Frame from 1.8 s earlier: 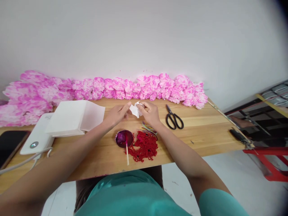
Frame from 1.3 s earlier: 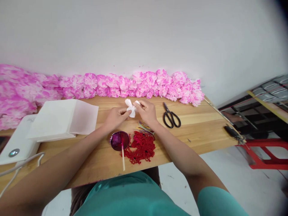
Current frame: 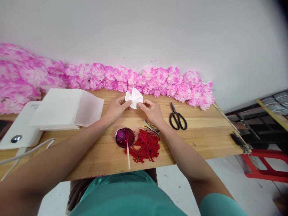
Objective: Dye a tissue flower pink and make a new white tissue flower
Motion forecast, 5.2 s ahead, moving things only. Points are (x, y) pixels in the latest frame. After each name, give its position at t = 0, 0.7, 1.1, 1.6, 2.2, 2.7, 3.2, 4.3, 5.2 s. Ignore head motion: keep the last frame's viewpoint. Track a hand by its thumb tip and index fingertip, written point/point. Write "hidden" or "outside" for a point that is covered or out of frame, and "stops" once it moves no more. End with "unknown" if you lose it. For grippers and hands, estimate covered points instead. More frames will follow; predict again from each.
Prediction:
white tissue flower: (134, 98) (134, 98) (135, 99) (136, 101) (135, 102) (135, 102) (134, 102) (138, 104) (135, 99)
left hand: (134, 101)/(133, 103) (134, 100)/(132, 104) (134, 102)/(132, 106) (134, 103)/(133, 106) (132, 104)/(134, 96) (131, 103)/(133, 101) (131, 103)/(133, 104) (133, 107)/(138, 109) (128, 100)/(134, 99)

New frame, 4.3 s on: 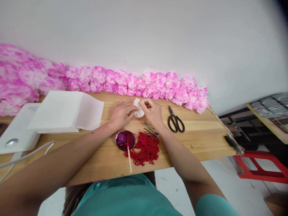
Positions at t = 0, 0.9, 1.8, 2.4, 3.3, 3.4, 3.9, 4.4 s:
white tissue flower: (138, 107) (135, 102) (143, 99) (139, 100) (135, 99) (134, 99) (137, 101) (137, 104)
left hand: (133, 110)/(137, 112) (129, 103)/(134, 102) (131, 103)/(133, 98) (135, 106)/(131, 114) (133, 105)/(132, 114) stops

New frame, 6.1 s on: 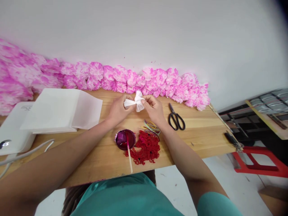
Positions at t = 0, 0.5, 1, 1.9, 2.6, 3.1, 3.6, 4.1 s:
right hand: (141, 101)/(140, 100) (141, 101)/(141, 103) (141, 100)/(140, 102) (146, 97)/(146, 100) (147, 96)/(147, 98) (143, 99)/(144, 102) (140, 102)/(140, 103) (141, 100)/(142, 101)

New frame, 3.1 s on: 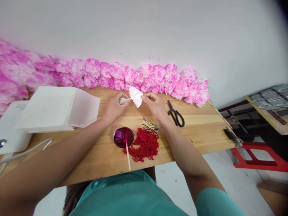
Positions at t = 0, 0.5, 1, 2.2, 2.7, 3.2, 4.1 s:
right hand: (142, 96)/(143, 100) (138, 99)/(138, 101) (140, 98)/(140, 99) (137, 101)/(140, 104) (142, 94)/(142, 100) (135, 102)/(140, 106) (148, 122)/(148, 129)

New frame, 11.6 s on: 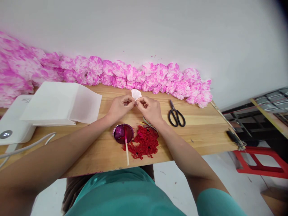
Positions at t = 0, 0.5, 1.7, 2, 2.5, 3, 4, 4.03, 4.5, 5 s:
white tissue flower: (136, 95) (136, 95) (135, 97) (138, 100) (139, 101) (137, 103) stops
left hand: (135, 103)/(135, 105) (135, 102)/(134, 104) (131, 100)/(131, 98) (131, 102)/(134, 100) (131, 102)/(135, 98) (132, 104)/(135, 97) (135, 101)/(135, 102) stops
right hand: (137, 102)/(136, 105) (137, 102)/(136, 104) (144, 94)/(141, 92) (139, 98)/(139, 96) (138, 98)/(139, 98) (139, 100)/(137, 99) (137, 100)/(137, 101) (137, 100)/(136, 101) (148, 103)/(141, 105) (144, 138)/(146, 140)

